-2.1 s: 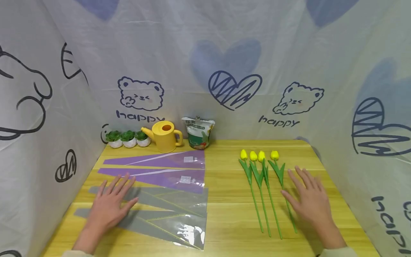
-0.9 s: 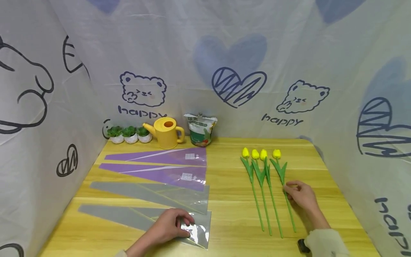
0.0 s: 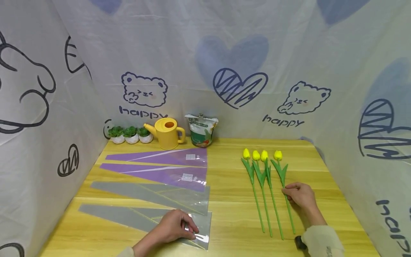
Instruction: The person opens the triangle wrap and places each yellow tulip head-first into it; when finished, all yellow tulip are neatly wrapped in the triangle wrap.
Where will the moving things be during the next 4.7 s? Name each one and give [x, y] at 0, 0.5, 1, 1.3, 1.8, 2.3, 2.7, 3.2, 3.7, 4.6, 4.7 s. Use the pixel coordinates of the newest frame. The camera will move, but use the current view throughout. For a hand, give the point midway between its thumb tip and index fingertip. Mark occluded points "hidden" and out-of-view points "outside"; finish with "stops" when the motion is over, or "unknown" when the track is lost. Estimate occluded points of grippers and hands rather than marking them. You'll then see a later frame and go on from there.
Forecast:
yellow tulip with green stem: [284, 183] [283, 183] [283, 183] [284, 183] [283, 184] [284, 184] [285, 184] [291, 176] [290, 174] [263, 192] [260, 192]
left hand: [196, 229] [197, 228] [198, 228] [199, 227] [200, 228] [200, 225] [199, 221] [198, 218] [198, 218] [199, 213] [199, 212]
right hand: [279, 186] [278, 186] [278, 186] [278, 186] [279, 186] [278, 186] [280, 185] [285, 177] [280, 175] [252, 192] [250, 193]

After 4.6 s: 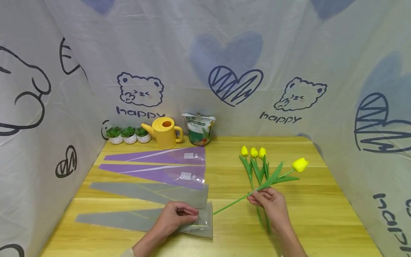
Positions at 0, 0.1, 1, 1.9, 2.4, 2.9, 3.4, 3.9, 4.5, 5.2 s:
yellow tulip with green stem: [260, 188] [257, 189] [240, 196] [225, 202] [223, 205] stops
gray triangular flower wrap: [154, 219] [155, 219] [158, 217] [162, 217] stops
left hand: [197, 211] [197, 211] [201, 207] [204, 206] [206, 207] stops
right hand: [250, 189] [247, 190] [230, 196] [215, 203] [212, 205] [219, 208] [243, 186] [243, 190] [242, 195] [243, 194]

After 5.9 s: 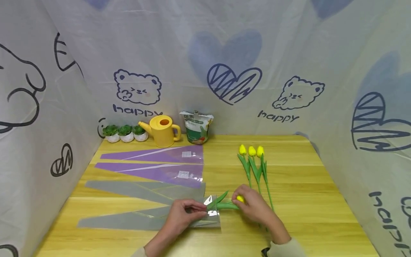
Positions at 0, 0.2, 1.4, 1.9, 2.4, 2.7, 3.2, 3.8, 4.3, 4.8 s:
yellow tulip with green stem: [210, 207] [207, 207] [196, 212] [195, 212] [194, 211] [191, 212] [186, 212] [186, 212] [183, 212] [181, 213]
right hand: [230, 198] [227, 199] [219, 201] [224, 201] [223, 199] [220, 199] [215, 201] [217, 199] [214, 201] [212, 202]

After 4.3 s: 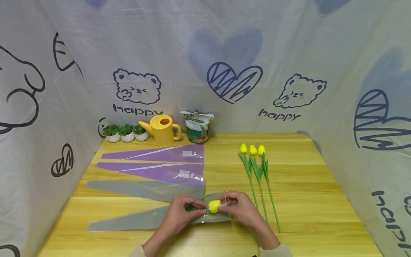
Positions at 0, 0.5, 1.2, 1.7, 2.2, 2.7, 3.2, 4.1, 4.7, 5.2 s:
yellow tulip with green stem: [184, 212] [182, 213] [179, 213] stops
left hand: [205, 205] [206, 205] [204, 206] [204, 208] [204, 208] [204, 207] [193, 187] [193, 191] [194, 189] [198, 188]
right hand: [215, 200] [213, 202] [214, 202] [223, 196] [221, 199] [246, 184] [269, 181] [263, 184] stops

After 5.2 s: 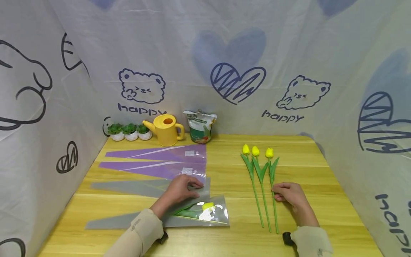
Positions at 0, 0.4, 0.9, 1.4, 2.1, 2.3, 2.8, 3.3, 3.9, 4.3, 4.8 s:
yellow tulip with green stem: [272, 181] [272, 181] [272, 182] [272, 182] [277, 174] [276, 171] [276, 167] [281, 164] [279, 164] [270, 162] [252, 167]
right hand: [268, 185] [268, 185] [268, 185] [268, 185] [271, 178] [270, 175] [270, 169] [271, 166] [268, 166] [260, 165] [245, 167]

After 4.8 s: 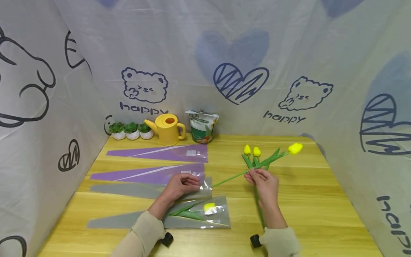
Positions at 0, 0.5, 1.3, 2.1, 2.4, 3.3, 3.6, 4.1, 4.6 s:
yellow tulip with green stem: [254, 168] [243, 171] [227, 174] [219, 175] [219, 178] [220, 184] stops
right hand: [246, 168] [234, 172] [217, 176] [211, 178] [214, 180] [248, 161] [242, 165] [240, 173] [240, 175]

